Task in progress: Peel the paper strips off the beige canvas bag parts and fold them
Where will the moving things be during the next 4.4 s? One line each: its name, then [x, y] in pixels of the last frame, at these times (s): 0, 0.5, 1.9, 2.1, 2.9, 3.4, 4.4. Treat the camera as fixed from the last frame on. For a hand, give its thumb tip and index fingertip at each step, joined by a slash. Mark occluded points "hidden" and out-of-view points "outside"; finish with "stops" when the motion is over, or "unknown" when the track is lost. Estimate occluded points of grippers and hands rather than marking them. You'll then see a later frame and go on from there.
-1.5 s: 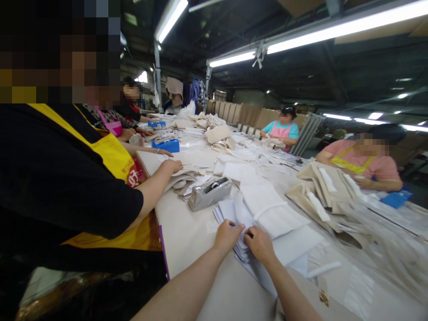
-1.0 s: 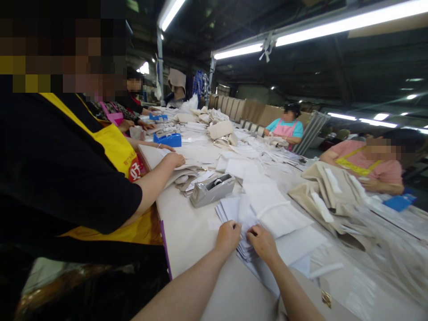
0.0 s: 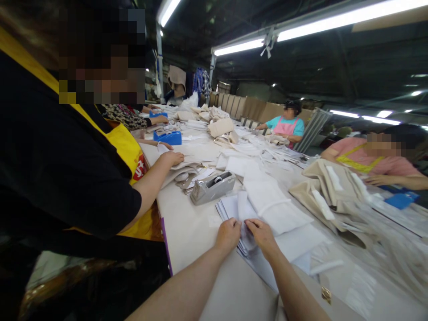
white tissue paper sheet: [237, 214] [237, 214] hidden outside outside outside outside
right hand: [247, 222]/[244, 224] [247, 231]/[246, 234] unknown

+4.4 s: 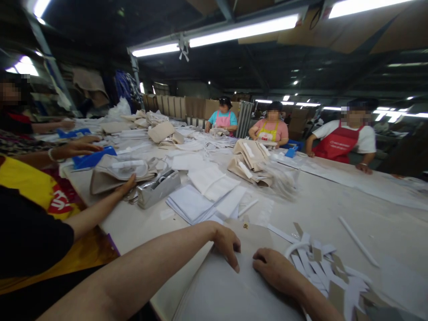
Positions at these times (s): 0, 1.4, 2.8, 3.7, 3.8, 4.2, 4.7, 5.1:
white tissue paper sheet: [241, 287] [238, 288] outside [224, 313] outside outside outside outside
left hand: [239, 276]/[239, 259] [234, 262]/[230, 249] outside/[247, 264] [231, 249]/[232, 233] [247, 286]/[243, 257] outside/[244, 272] outside/[247, 277] outside/[246, 277]
right hand: [258, 262]/[254, 265] [255, 261]/[265, 271] [248, 259]/[245, 244] [252, 285]/[243, 267] [252, 285]/[244, 267] [254, 287]/[245, 273] [249, 291]/[246, 290] [257, 291]/[250, 288]

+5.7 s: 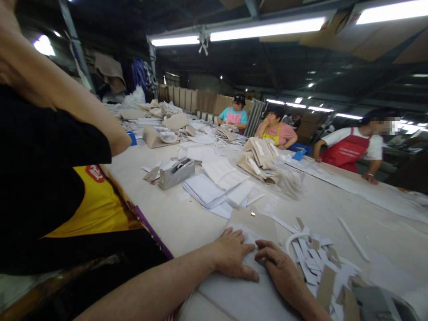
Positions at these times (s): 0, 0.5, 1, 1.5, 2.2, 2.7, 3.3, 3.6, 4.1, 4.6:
white tissue paper sheet: [244, 287] [243, 287] [244, 288] [244, 288] [243, 287] [247, 281] [244, 272] stops
left hand: [263, 283]/[256, 246] [263, 283]/[256, 248] [264, 284]/[255, 247] [251, 276]/[256, 254] [251, 274]/[257, 265] [251, 273]/[258, 267] [245, 229]/[246, 230] [245, 231]/[246, 230] [244, 232]/[244, 233] [246, 235]/[236, 231]
right hand: [266, 262]/[258, 265] [265, 263]/[256, 265] [263, 263]/[252, 264] [263, 264]/[250, 260] [265, 263]/[260, 269] [258, 232]/[249, 229] [250, 231]/[245, 232] [254, 230]/[250, 233] [261, 237]/[256, 241] [260, 237]/[258, 244]

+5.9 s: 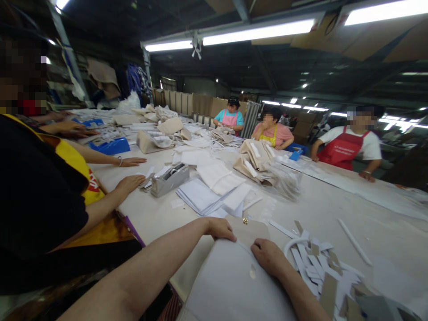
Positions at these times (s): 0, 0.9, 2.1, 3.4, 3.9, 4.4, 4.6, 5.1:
white tissue paper sheet: [235, 284] [236, 286] [234, 295] [232, 295] [232, 295] [233, 295] [241, 292] [238, 285]
left hand: [236, 242]/[232, 244] [251, 283]/[244, 246] [247, 297]/[243, 251] [252, 280]/[241, 252] [250, 276]/[241, 252] [248, 282]/[242, 253] stops
right hand: [255, 245]/[254, 253] [254, 241]/[257, 253] [255, 276]/[251, 276] [261, 281]/[255, 284] [257, 284]/[250, 295] [267, 286]/[259, 294] [263, 234]/[258, 231] [245, 221]/[248, 218]

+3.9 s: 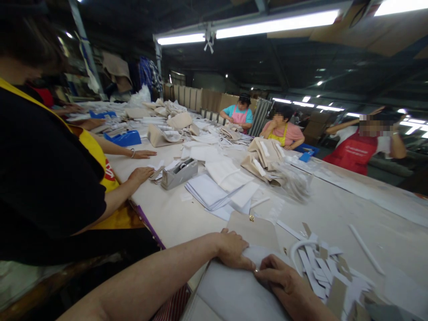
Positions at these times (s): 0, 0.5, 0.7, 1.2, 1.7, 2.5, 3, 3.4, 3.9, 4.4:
white tissue paper sheet: [241, 287] [242, 287] [250, 285] [246, 278] [247, 291] [247, 318] [234, 309] [231, 307] [229, 300] [230, 298]
beige canvas bag with gold clasp: [253, 243] [253, 243] [253, 243] [251, 238] [252, 249] [247, 292] [233, 320] [227, 319] [226, 316] [226, 313]
left hand: [259, 271]/[249, 248] [257, 277]/[250, 249] [258, 278]/[250, 249] [256, 275]/[249, 247] [258, 279]/[254, 242] outside/[262, 294] outside outside outside outside
right hand: [266, 279]/[259, 289] [277, 282]/[269, 289] [273, 232]/[267, 230] [253, 219]/[256, 216] [261, 234]/[265, 241] [262, 273]/[264, 281] [263, 277]/[265, 284] [262, 281]/[259, 283] [260, 286]/[255, 278] [265, 287]/[257, 277]

